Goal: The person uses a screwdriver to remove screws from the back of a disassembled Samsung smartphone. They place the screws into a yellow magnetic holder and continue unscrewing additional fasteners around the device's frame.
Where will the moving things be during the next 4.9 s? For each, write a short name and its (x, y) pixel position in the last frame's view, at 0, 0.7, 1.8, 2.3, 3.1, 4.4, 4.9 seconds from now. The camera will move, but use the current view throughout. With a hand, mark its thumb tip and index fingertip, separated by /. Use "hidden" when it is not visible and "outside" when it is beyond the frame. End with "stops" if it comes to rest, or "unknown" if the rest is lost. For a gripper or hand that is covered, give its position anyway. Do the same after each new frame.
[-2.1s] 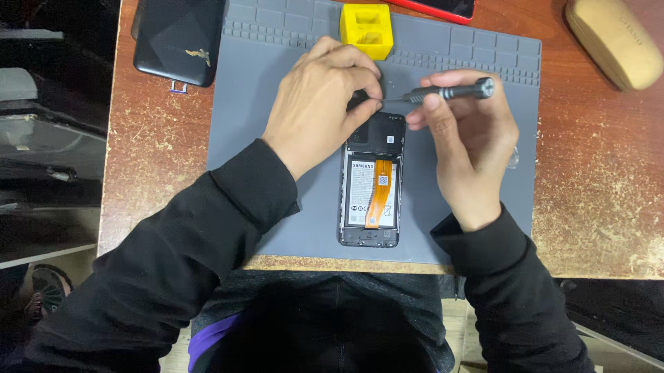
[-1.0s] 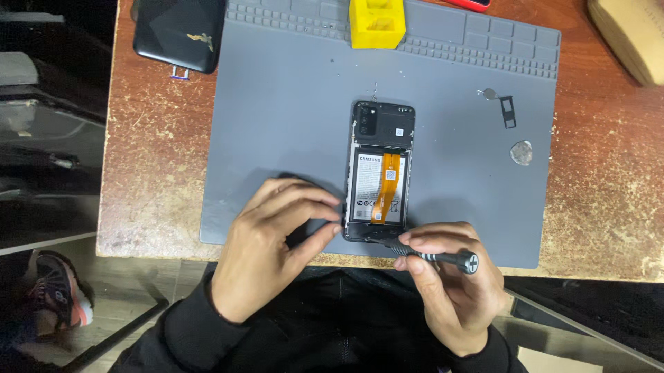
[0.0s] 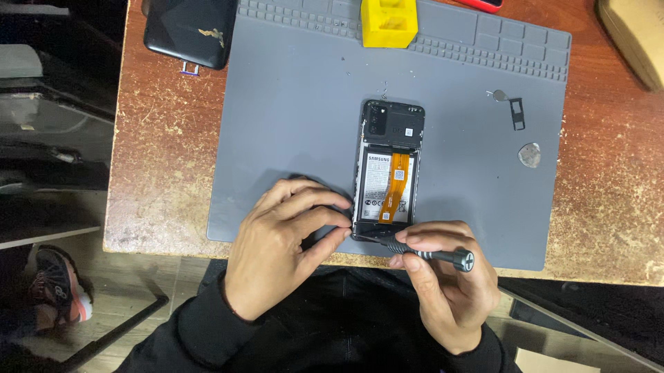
grey precision screwdriver: (417, 251) (413, 252) (517, 21) outside (441, 7) (448, 185) (423, 223)
left hand: (348, 228)/(347, 225) (349, 228)/(346, 225) (382, 61)/outside (388, 60)/outside (390, 60)/outside (408, 66)/outside (393, 89)/(384, 49)
right hand: (411, 251)/(416, 243) (404, 252)/(411, 243) (507, 14)/(522, 3) outside (427, 1)/outside (445, 179)/(447, 176) (422, 223)/(419, 216)

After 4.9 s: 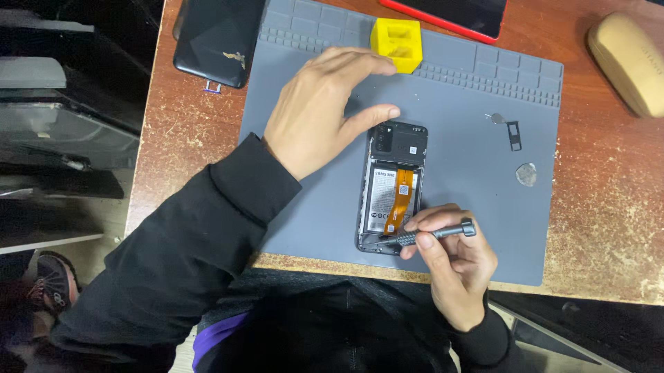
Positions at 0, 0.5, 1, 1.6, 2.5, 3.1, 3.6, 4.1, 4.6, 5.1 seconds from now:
grey precision screwdriver: (425, 235) (424, 235) (424, 236) (423, 236) (443, 239) (443, 240) (448, 237) (491, 130) (471, 116) (469, 242)
left hand: (399, 110)/(391, 74) (396, 112)/(390, 81) (395, 111)/(389, 82) (396, 112)/(388, 84) (395, 114)/(388, 86) (393, 114)/(386, 89) (393, 115)/(387, 90) (400, 111)/(401, 99) (406, 111)/(401, 106) (401, 109)/(403, 105)
right hand: (424, 234)/(422, 228) (423, 233)/(421, 227) (422, 234)/(420, 228) (422, 234)/(421, 228) (445, 234)/(442, 230) (447, 235)/(442, 230) (452, 231)/(448, 227) (495, 128)/(501, 125) (475, 111)/(480, 110) (469, 237)/(466, 233)

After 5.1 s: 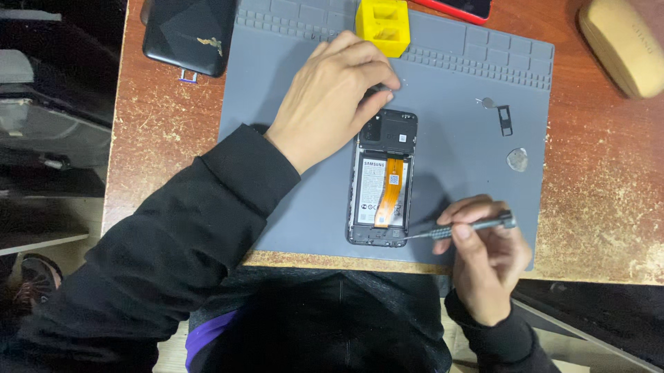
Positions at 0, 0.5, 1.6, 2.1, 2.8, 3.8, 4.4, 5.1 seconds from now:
grey precision screwdriver: (461, 229) (452, 233) (472, 100) (460, 99) (490, 208) (489, 239) (418, 242) (413, 241)
left hand: (388, 94)/(391, 89) (388, 98)/(389, 88) (386, 89)/(396, 83) (390, 96)/(389, 94) (382, 95)/(380, 97) (375, 115)/(363, 115) (354, 239)/(346, 215) (353, 241)/(346, 217)
right hand: (460, 224)/(457, 220) (453, 228)/(448, 225) (474, 97)/(479, 95) (461, 96)/(468, 92) (497, 207)/(499, 201) (488, 244)/(501, 235) (417, 243)/(422, 237) (411, 242)/(416, 236)

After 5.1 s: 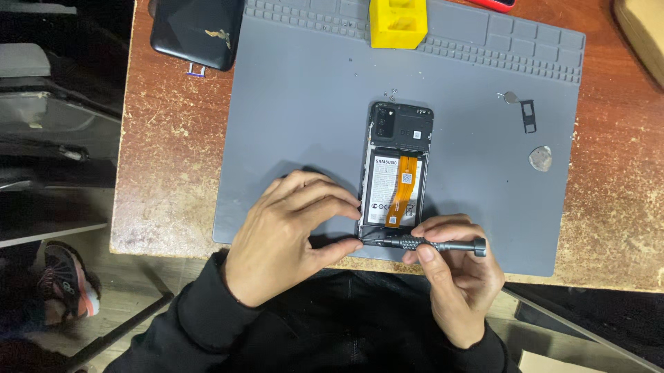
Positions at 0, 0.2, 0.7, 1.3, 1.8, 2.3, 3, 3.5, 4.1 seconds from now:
grey precision screwdriver: (425, 245) (427, 244) (430, 255) (408, 251) (407, 262) (409, 259) (438, 241) (486, 94) (512, 120)
left hand: (363, 243)/(356, 217) (363, 243)/(356, 217) (364, 243)/(357, 218) (362, 243)/(353, 222) (362, 243)/(353, 223) (362, 244)/(353, 223) (364, 243)/(358, 219) (396, 106)/(396, 89) (401, 89)/(400, 84)
right hand: (424, 245)/(429, 239) (425, 244)/(430, 238) (416, 251)/(425, 243) (388, 258)/(403, 241) (376, 265)/(389, 245) (381, 259)/(387, 241) (416, 242)/(424, 227) (470, 90)/(480, 84) (495, 117)/(503, 110)

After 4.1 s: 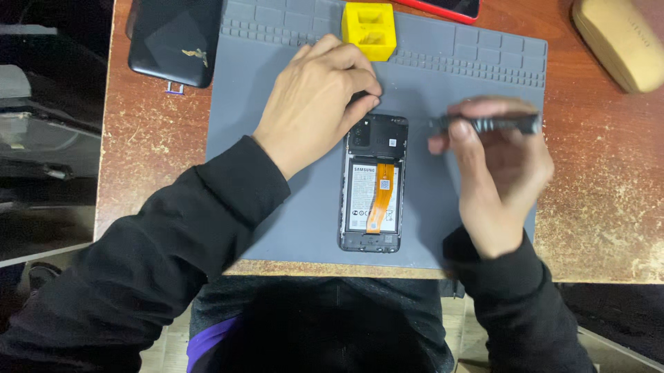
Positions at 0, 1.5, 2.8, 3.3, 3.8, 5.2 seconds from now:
grey precision screwdriver: (472, 125) (454, 283) (428, 296) (431, 305) (446, 300) (432, 219)
small black phone speaker cover: (370, 242) (370, 242) (374, 242) (375, 242) hidden (313, 234)
left hand: (373, 99)/(372, 93) (378, 255)/(376, 236) (381, 256)/(380, 236) (380, 258)/(378, 241) (375, 251)/(372, 239) (309, 240)/(298, 227)
right hand: (457, 123)/(463, 117) (442, 280)/(453, 276) (415, 298)/(429, 299) (419, 309)/(437, 309) (436, 298)/(452, 301) (424, 234)/(428, 229)

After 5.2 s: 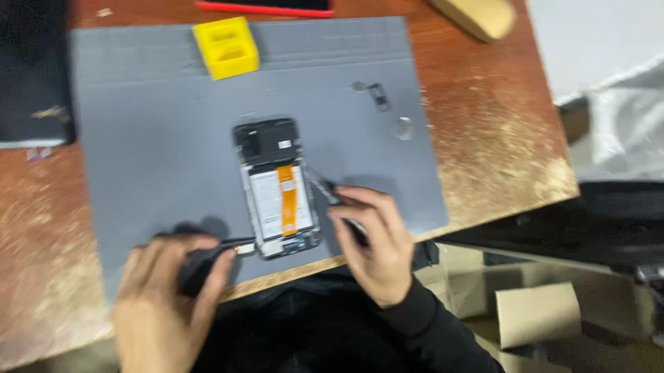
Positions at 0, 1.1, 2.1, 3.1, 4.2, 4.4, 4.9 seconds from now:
grey precision screwdriver: (334, 199) (316, 197) (316, 197) (388, 110) (325, 109) (324, 112) (315, 122)
left hand: (231, 257)/(216, 247) (198, 267)/(178, 234) (269, 241)/(250, 191) (259, 210)/(249, 165) (268, 148)/(266, 112) stops
right hand: (337, 215)/(338, 209) (345, 216)/(346, 184) (342, 212)/(312, 192) (380, 127)/(387, 107) (319, 136)/(321, 116) (318, 139)/(321, 116) (313, 154)/(313, 112)

